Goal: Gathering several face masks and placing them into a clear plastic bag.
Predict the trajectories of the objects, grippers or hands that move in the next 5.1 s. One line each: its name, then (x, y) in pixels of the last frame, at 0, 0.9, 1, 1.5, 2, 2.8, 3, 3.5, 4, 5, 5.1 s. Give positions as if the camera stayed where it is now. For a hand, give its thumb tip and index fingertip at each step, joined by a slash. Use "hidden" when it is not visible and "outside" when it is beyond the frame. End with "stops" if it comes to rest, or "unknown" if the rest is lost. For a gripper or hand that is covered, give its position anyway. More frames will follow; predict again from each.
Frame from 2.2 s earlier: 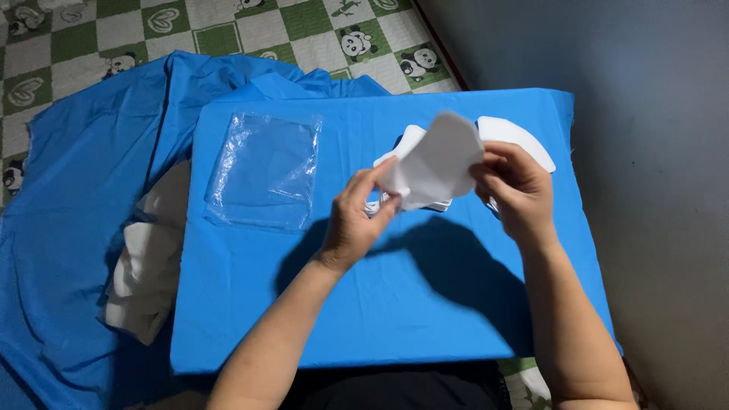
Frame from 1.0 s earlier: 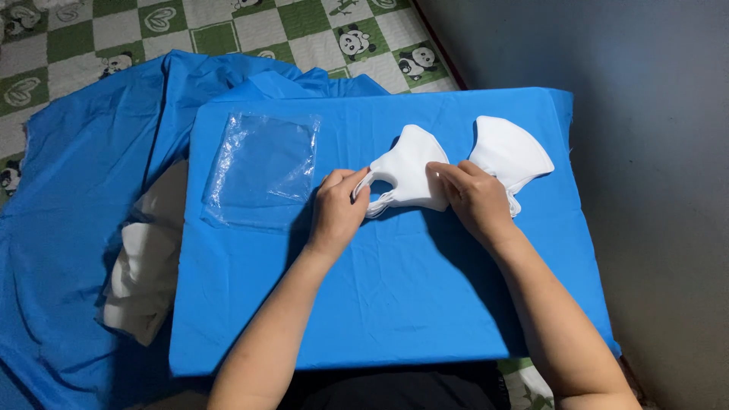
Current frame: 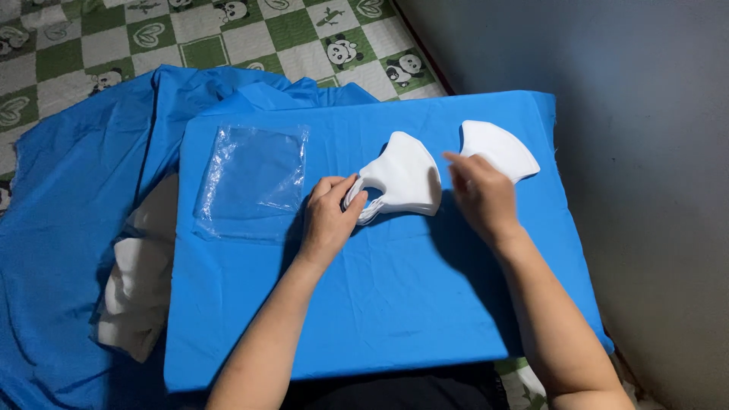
white face mask: (498, 151) (491, 148) (491, 148) (489, 150) (494, 146) (484, 155) (483, 168) (480, 168) (481, 167) (411, 164) (409, 166)
left hand: (364, 195)/(356, 175) (366, 192)/(353, 172) (366, 192)/(353, 172) (367, 192)/(350, 170) (368, 192)/(349, 166) (369, 193)/(358, 164) (369, 192)/(357, 162) (370, 193)/(359, 163) (371, 194)/(360, 164) (353, 188)/(352, 159) (351, 187)/(352, 161)
right hand: (454, 171)/(443, 155) (493, 167)/(527, 130) (493, 168)/(524, 132) (510, 161)/(525, 141) (524, 147)/(526, 125) (527, 153)/(527, 132) (514, 161)/(515, 147) (496, 178)/(508, 159) (504, 172)/(514, 162) (443, 170)/(447, 139) (441, 171)/(440, 145)

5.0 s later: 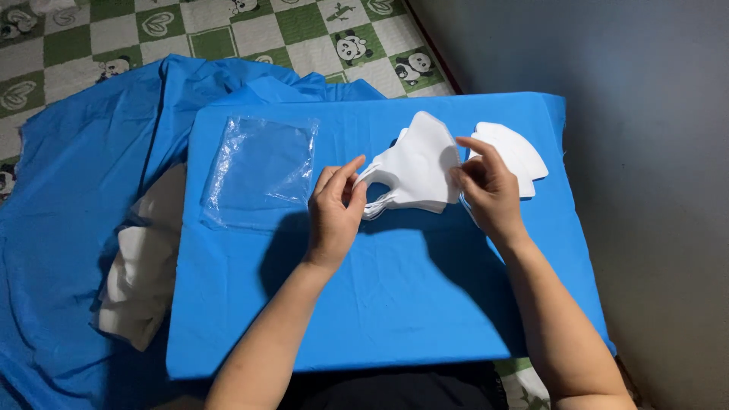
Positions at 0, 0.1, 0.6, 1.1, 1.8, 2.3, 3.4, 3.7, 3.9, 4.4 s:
white face mask: (423, 163) (421, 164) (412, 170) (409, 172) (411, 173) (411, 173) hidden hidden hidden hidden
white face mask: (509, 159) (509, 159) (509, 159) (509, 159) (509, 159) (495, 165) (441, 156) (425, 157) (419, 162) (408, 171)
left hand: (363, 184)/(363, 155) (361, 184)/(363, 158) (367, 194)/(364, 168) (363, 193)/(364, 173) (374, 189)/(359, 168) (373, 189)/(359, 168) (385, 197)/(383, 162) (361, 186)/(363, 155) (362, 188)/(364, 163) (369, 194)/(362, 167)
right hand: (453, 170)/(459, 139) (451, 171)/(452, 144) (440, 171)/(431, 156) (440, 178)/(431, 170) (507, 183)/(531, 150) (502, 185)/(525, 161) (478, 174)/(476, 153) (458, 166)/(465, 134) (452, 170)/(453, 142) (440, 177)/(431, 159)

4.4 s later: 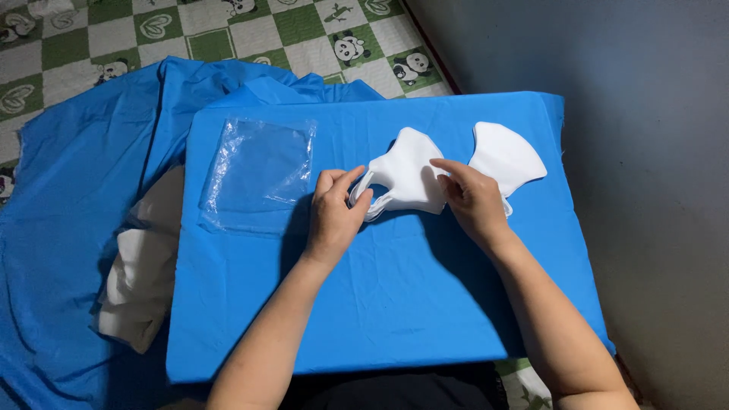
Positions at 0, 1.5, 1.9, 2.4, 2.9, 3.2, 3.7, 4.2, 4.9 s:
white face mask: (506, 156) (501, 151) (501, 153) (501, 160) (433, 179) (425, 150) (411, 161) (408, 171) (411, 171)
left hand: (369, 194)/(363, 167) (374, 191)/(361, 169) (374, 191)/(360, 169) (380, 191)/(363, 161) (399, 210)/(394, 168) (361, 184)/(360, 152) (359, 185)/(359, 157) (366, 193)/(364, 165) (372, 191)/(360, 167)
right hand: (440, 177)/(431, 159) (504, 172)/(536, 135) (506, 172)/(531, 139) (532, 153)/(535, 147) (469, 179)/(470, 168) (459, 168)/(467, 139) (443, 171)/(445, 143) (439, 179)/(428, 162) (485, 164)/(486, 142)

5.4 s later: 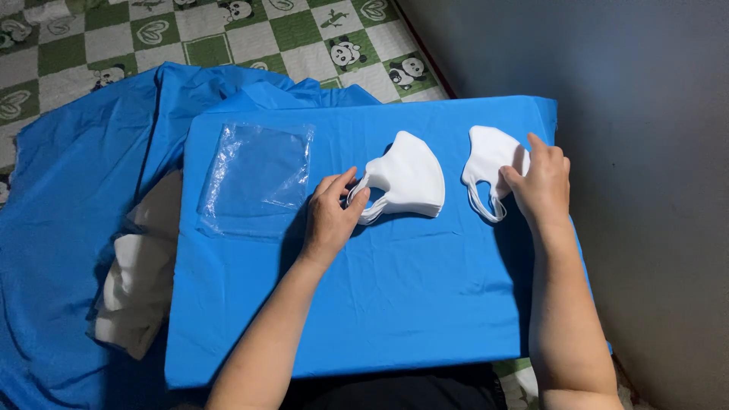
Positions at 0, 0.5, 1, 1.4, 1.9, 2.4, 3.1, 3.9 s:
white face mask: (496, 156) (495, 153) (497, 153) (470, 154) (415, 158) (403, 164) (403, 171) (407, 173)
left hand: (368, 192)/(354, 168) (368, 192)/(354, 168) (367, 192)/(353, 167) (397, 216)/(379, 159) (368, 186)/(363, 156) (356, 188)/(353, 159) (359, 194)/(361, 174) (368, 189)/(354, 165)
right hand: (505, 172)/(533, 138) (503, 172)/(525, 136) (534, 151)/(537, 147) (522, 165)/(522, 147) (453, 176)/(458, 140) (444, 176)/(431, 151) (438, 183)/(421, 170) (504, 170)/(525, 134)

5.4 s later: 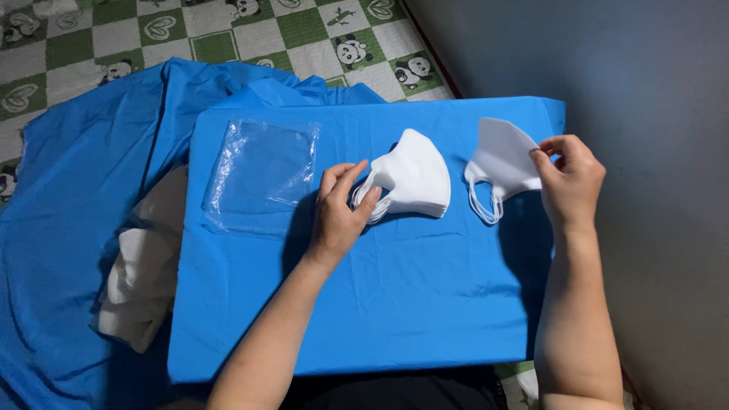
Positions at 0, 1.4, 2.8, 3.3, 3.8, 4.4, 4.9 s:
white face mask: (502, 157) (412, 167) (416, 172) (416, 172) (416, 172) hidden hidden
white face mask: hidden (509, 160) (501, 161) (503, 162) (475, 160) (420, 164) (411, 168)
left hand: (379, 190)/(365, 163) (373, 186)/(369, 160) (375, 188)/(365, 161) (374, 189)/(366, 163) (416, 218)/(386, 153) (368, 182)/(366, 157) (367, 188)/(368, 165)
right hand: (533, 153)/(540, 152) (444, 170)/(438, 152) (514, 172)/(541, 141) (521, 171)/(535, 169) (506, 175)/(508, 157) (453, 171)/(458, 137) (445, 171)/(439, 150)

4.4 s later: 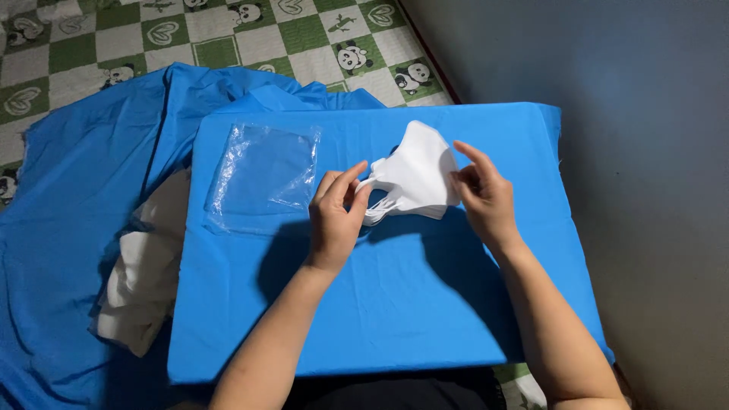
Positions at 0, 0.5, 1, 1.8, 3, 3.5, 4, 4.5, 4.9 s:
stack of white face masks: (411, 186) (411, 186) (411, 186) (413, 183) (374, 211) stops
left hand: (368, 187)/(366, 162) (367, 192)/(368, 170) (378, 190)/(366, 166) (418, 182)/(388, 169) (396, 227)/(376, 189) (401, 224)/(383, 193) (400, 228)/(379, 191) stops
right hand: (453, 175)/(457, 142) (444, 175)/(438, 155) (440, 175)/(446, 148) (430, 184)/(441, 152) (402, 231)/(412, 172) (400, 234)/(406, 175) (396, 234)/(413, 171) (402, 233)/(404, 179) (399, 233)/(393, 186)

